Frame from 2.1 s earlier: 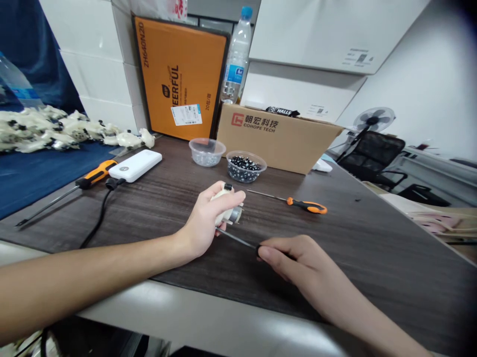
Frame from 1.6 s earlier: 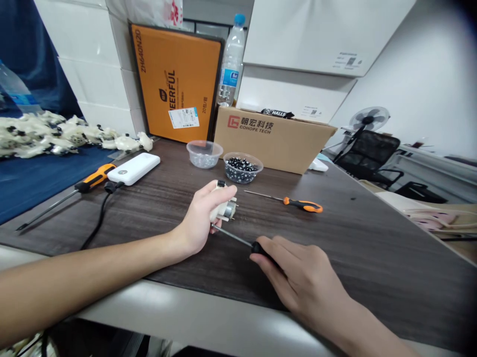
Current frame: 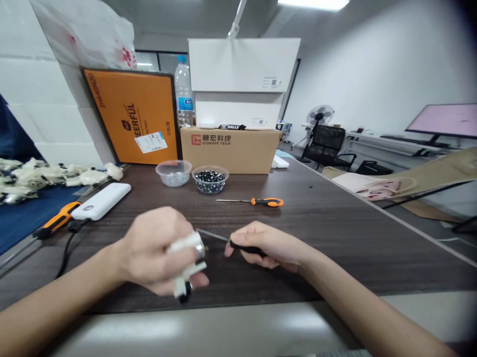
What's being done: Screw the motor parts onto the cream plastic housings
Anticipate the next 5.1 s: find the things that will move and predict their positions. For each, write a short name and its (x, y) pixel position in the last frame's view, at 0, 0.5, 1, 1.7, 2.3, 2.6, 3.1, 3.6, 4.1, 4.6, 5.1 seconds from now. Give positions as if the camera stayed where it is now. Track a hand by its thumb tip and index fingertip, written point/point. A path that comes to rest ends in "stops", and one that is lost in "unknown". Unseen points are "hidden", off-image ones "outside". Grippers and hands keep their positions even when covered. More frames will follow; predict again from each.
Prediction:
black-handled screwdriver: (233, 243) (233, 235) (231, 230) (227, 234) (244, 214) (240, 211) (235, 219) stops
cream plastic housing with motor: (93, 177) (93, 177) (93, 177) (94, 175) (185, 222) (186, 233) (182, 241) (186, 250) (190, 248) (194, 261) (191, 276)
right hand: (228, 235)/(229, 257) (229, 228)/(231, 247) (228, 230)/(235, 245) (226, 232)/(235, 248) (238, 215)/(245, 228) (236, 213)/(240, 222) (231, 221)/(236, 230) (232, 224)/(236, 232) (232, 226)/(235, 232) (228, 227)/(236, 234) (229, 229)/(239, 237)

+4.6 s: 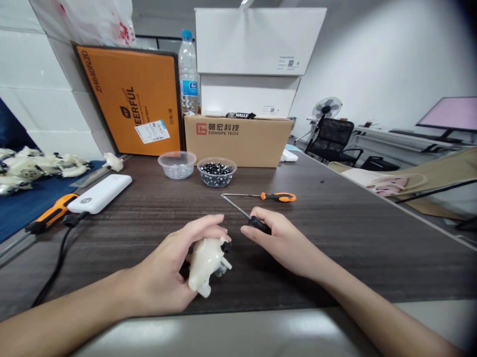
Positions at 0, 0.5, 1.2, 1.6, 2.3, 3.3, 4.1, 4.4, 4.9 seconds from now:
black-handled screwdriver: (249, 217) (249, 219) (239, 252) (237, 250) (241, 254) (246, 264) (246, 236) (244, 231) (234, 248)
cream plastic housing with motor: (207, 265) (208, 286) (208, 278) (204, 264) (205, 261) (216, 259) (216, 264) stops
left hand: (211, 273)/(221, 215) (212, 287)/(233, 249) (200, 261)/(233, 245) (196, 245)/(230, 247) (199, 235)/(233, 250) (220, 276)/(235, 245) (217, 299)/(234, 243) (225, 301)/(231, 239) (230, 303)/(226, 236)
right hand: (242, 224)/(250, 232) (243, 226)/(254, 235) (231, 268)/(218, 257) (225, 270)/(218, 265) (228, 272)/(227, 269) (228, 285)/(239, 278) (237, 250)/(241, 255) (235, 240)/(237, 246) (222, 263)/(223, 262)

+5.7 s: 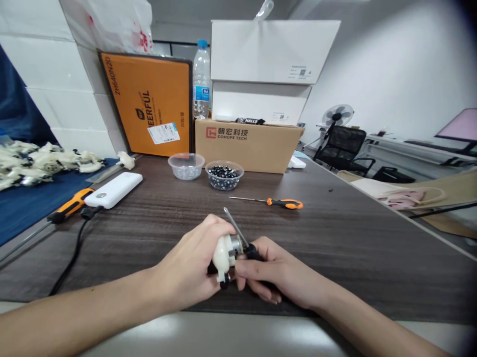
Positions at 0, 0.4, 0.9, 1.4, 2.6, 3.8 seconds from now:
black-handled screwdriver: (247, 246) (262, 226) (246, 245) (246, 250) (246, 250) (243, 253)
cream plastic housing with motor: (227, 256) (212, 255) (192, 247) stops
left hand: (231, 271)/(237, 237) (220, 268)/(214, 250) (200, 253)/(198, 238) (202, 260)/(200, 243) (196, 257)/(195, 241) (199, 255)/(196, 243)
right hand: (232, 263)/(241, 289) (249, 233)/(243, 237) (250, 252)/(241, 242) (246, 258)/(239, 248) (254, 255)/(243, 248) (243, 258)/(245, 268)

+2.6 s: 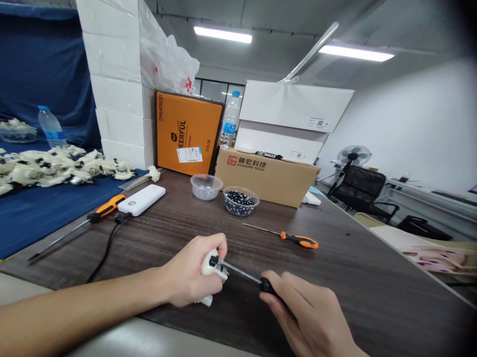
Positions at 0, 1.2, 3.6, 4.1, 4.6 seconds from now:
cream plastic housing with motor: (154, 174) (154, 174) (161, 173) (171, 166) (186, 155)
left hand: (216, 281)/(217, 264) (218, 279)/(217, 266) (169, 175)/(166, 171) unknown
right hand: (270, 291)/(259, 281) (260, 291)/(260, 304) unknown

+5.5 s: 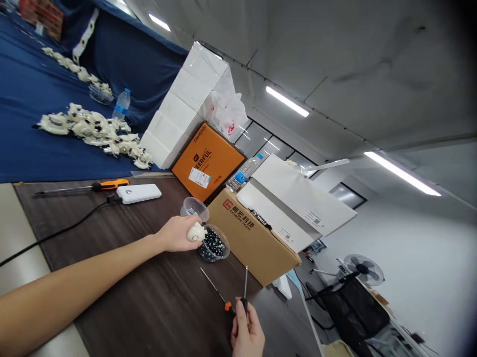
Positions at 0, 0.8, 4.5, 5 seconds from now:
black-handled screwdriver: (244, 300) (261, 348) (259, 356) (259, 356)
cream plastic housing with motor: (196, 233) (196, 263) (190, 261) (190, 261)
left hand: (201, 237)/(200, 227) (197, 267)/(198, 257) unknown
right hand: (240, 298)/(236, 298) (256, 342)/(265, 345) unknown

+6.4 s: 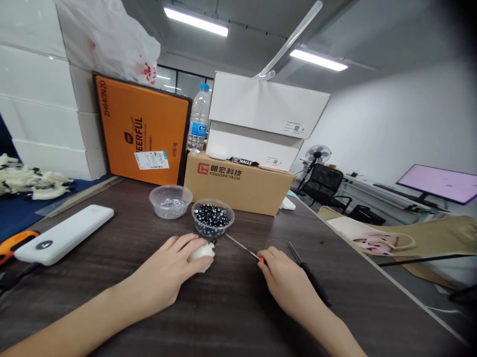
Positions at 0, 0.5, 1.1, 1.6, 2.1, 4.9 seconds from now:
black-handled screwdriver: (309, 274) (309, 274) (301, 261) (300, 236) hidden hidden
cream plastic housing with motor: (202, 255) (191, 255) (189, 278) (199, 297) (193, 300) hidden
left hand: (173, 271)/(212, 261) (171, 272)/(197, 262) (194, 254)/(207, 259) (204, 319)/(210, 285) (202, 303)/(197, 292) (61, 193)/(54, 183)
right hand: (263, 262)/(260, 263) (264, 264)/(261, 269) (286, 258)/(293, 259) (297, 238)/(294, 243) unknown

